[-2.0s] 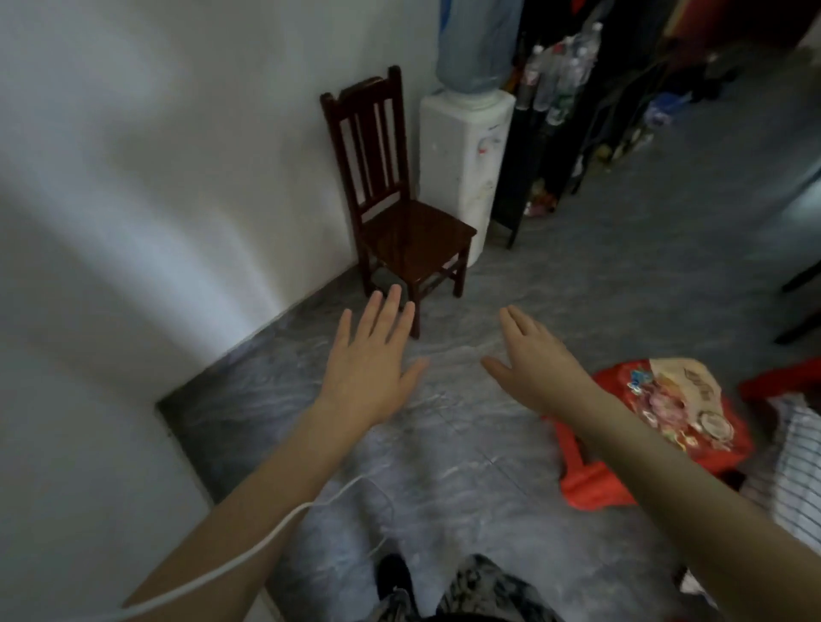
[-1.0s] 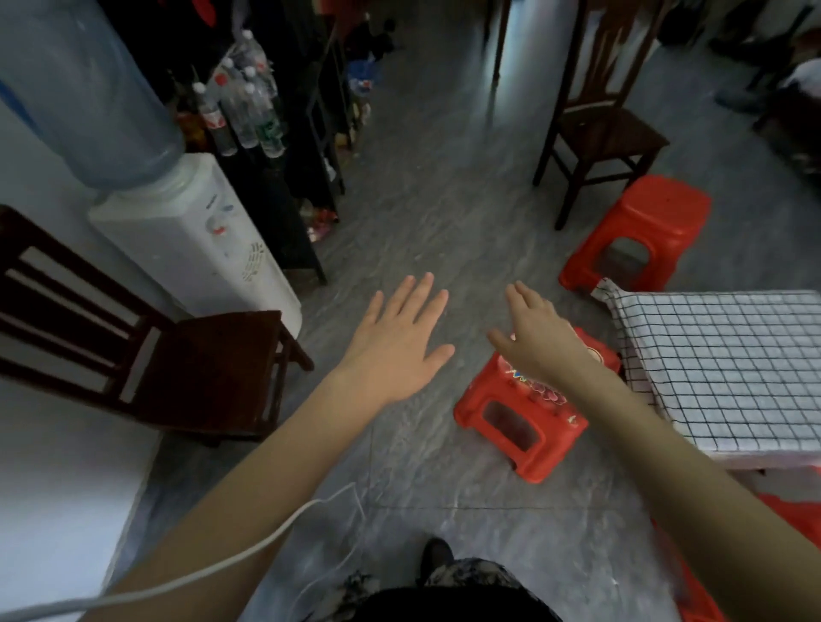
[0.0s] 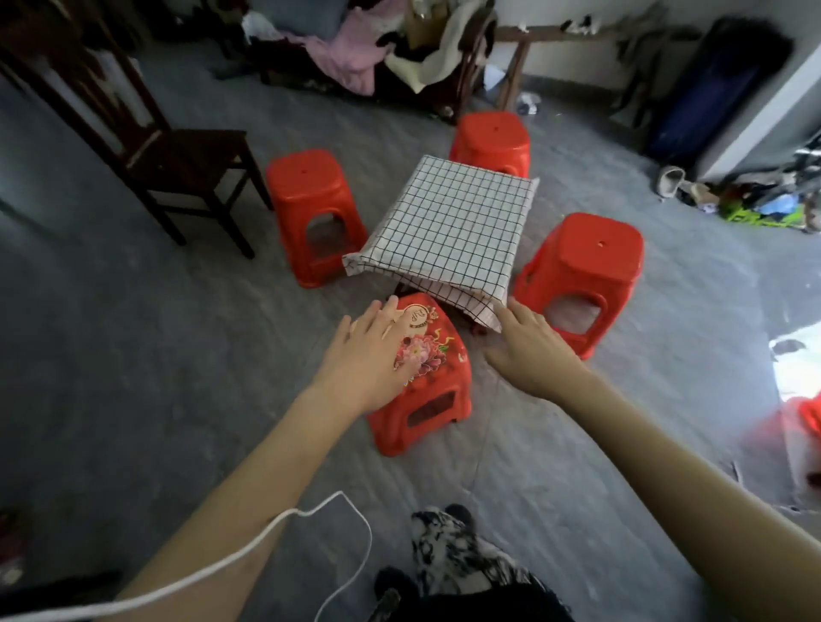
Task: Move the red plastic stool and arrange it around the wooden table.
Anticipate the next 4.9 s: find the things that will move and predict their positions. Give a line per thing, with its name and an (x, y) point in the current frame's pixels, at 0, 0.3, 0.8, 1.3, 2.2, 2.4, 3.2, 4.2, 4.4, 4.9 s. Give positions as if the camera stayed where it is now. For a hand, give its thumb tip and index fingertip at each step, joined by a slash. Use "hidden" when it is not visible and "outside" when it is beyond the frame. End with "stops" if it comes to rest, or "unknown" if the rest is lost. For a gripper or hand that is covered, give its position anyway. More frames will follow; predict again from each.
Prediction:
red plastic stool with floral seat: (423, 369) (423, 369) (423, 369) (423, 369) (412, 368) (411, 368) (407, 355) (414, 354) (414, 352) (414, 344)
left hand: (417, 352)/(407, 302) (407, 311)/(405, 270) (384, 271)/(394, 239) (368, 263)/(388, 246) (394, 331)/(412, 322) (390, 335)/(409, 319) (382, 335)/(389, 312) (379, 365)/(388, 320) (379, 365)/(389, 317) (384, 355)/(390, 312)
right hand: (480, 343)/(497, 304) (493, 331)/(510, 286) (437, 271)/(456, 236) (421, 279)/(445, 256) (414, 352)/(438, 342) (412, 354)/(436, 344) (426, 340)/(432, 320) (421, 383)/(426, 338) (423, 382)/(427, 338) (428, 371)/(429, 329)

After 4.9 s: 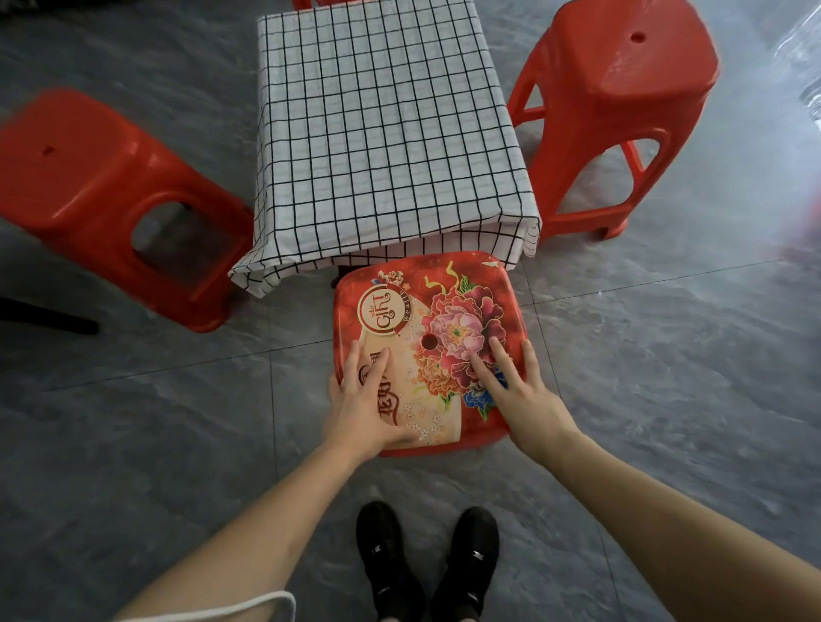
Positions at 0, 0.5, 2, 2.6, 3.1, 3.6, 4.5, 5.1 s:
red plastic stool with floral seat: (430, 350) (434, 359) (455, 350) stops

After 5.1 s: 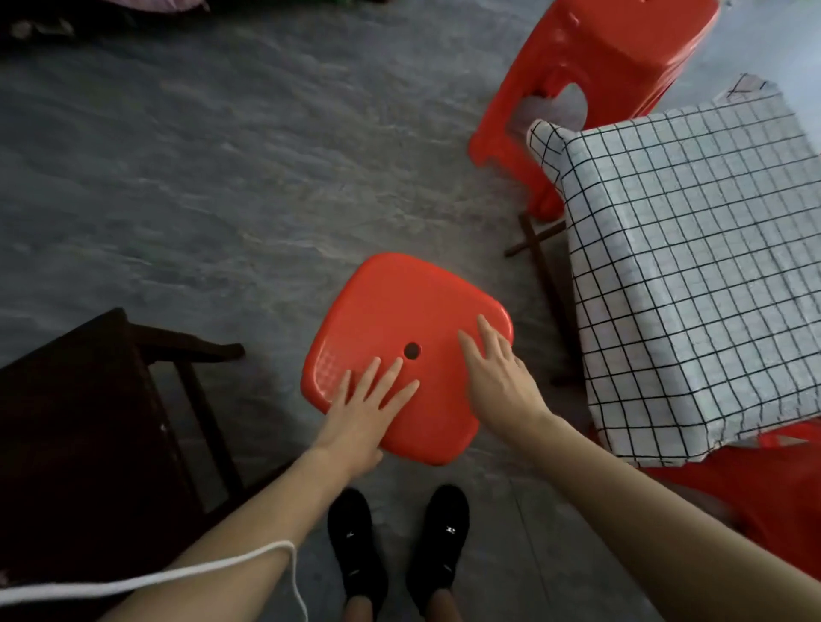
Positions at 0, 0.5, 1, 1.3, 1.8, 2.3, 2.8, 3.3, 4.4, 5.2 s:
plain red plastic stool: (408, 357) (406, 359) (431, 321) (431, 319) (444, 326) (453, 315) (467, 309) (469, 310) (452, 334) (452, 334)
left hand: (380, 448)/(413, 375) (363, 431)/(409, 373) (387, 346)/(434, 329) (443, 390)/(398, 329) (436, 405)/(409, 329) (446, 388)/(421, 313) (467, 380)/(442, 305) (470, 382)/(447, 313) unknown
right hand: (477, 368)/(464, 326) (441, 341)/(452, 294) (486, 324)/(504, 291) (485, 363)/(493, 284) (498, 385)/(519, 306) (520, 401)/(533, 303) (541, 393)/(553, 298) (558, 371)/(557, 314) unknown

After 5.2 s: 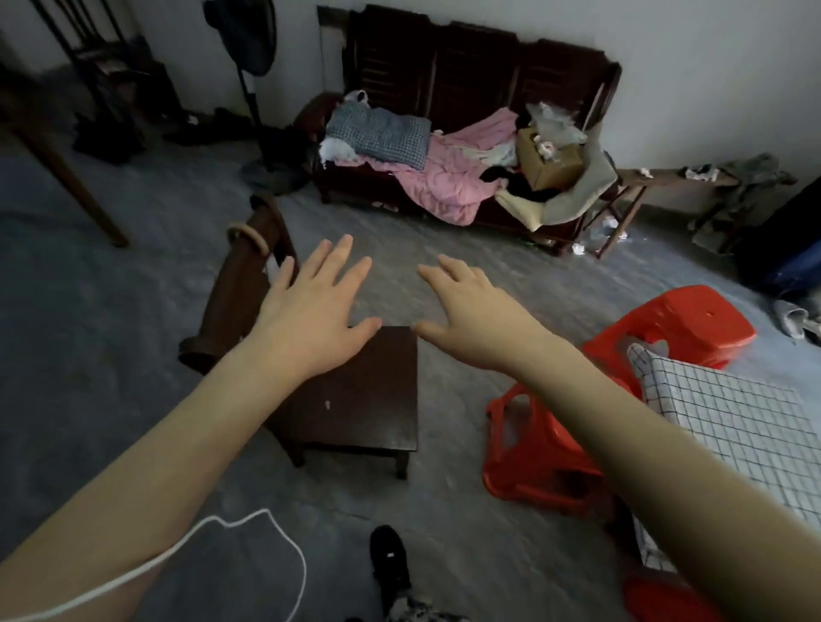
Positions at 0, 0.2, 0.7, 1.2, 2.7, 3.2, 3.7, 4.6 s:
left hand: (382, 311)/(368, 246) (312, 292)/(294, 232) (205, 232)/(182, 183) (87, 197)/(81, 155) (230, 70)/(245, 49) (279, 37)/(299, 23) (346, 48)/(371, 39) (506, 60)/(531, 54)
right hand: (412, 321)/(420, 259) (337, 291)/(340, 233) (213, 224)/(211, 182) (98, 191)/(115, 158) (250, 86)/(275, 76) (297, 56)/(321, 54) (366, 70)/(392, 72) (516, 72)/(540, 74)

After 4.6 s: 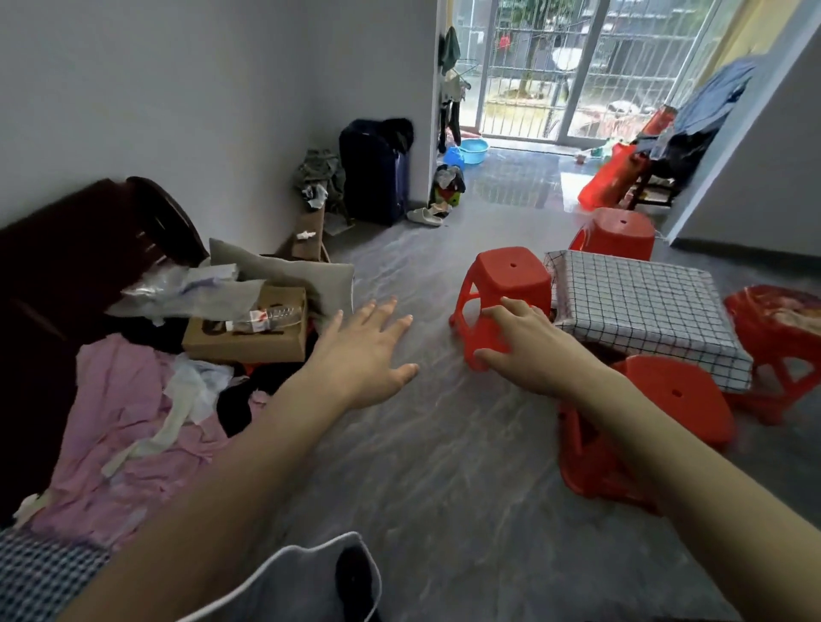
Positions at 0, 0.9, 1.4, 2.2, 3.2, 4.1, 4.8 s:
plain red plastic stool: (503, 295) (503, 295) (503, 295) (503, 295) (503, 295) (510, 296) (521, 298)
left hand: (419, 360)/(412, 305) (410, 219)/(416, 195) (462, 183)/(467, 169) (502, 140)/(514, 134) (488, 249)/(514, 244) (483, 259)/(509, 260) (488, 259)/(523, 250)
right hand: (473, 353)/(483, 310) (463, 225)/(485, 205) (500, 183)/(517, 169) (523, 156)/(543, 152) (504, 246)/(529, 247) (515, 268)/(533, 269) (521, 270)/(540, 272)

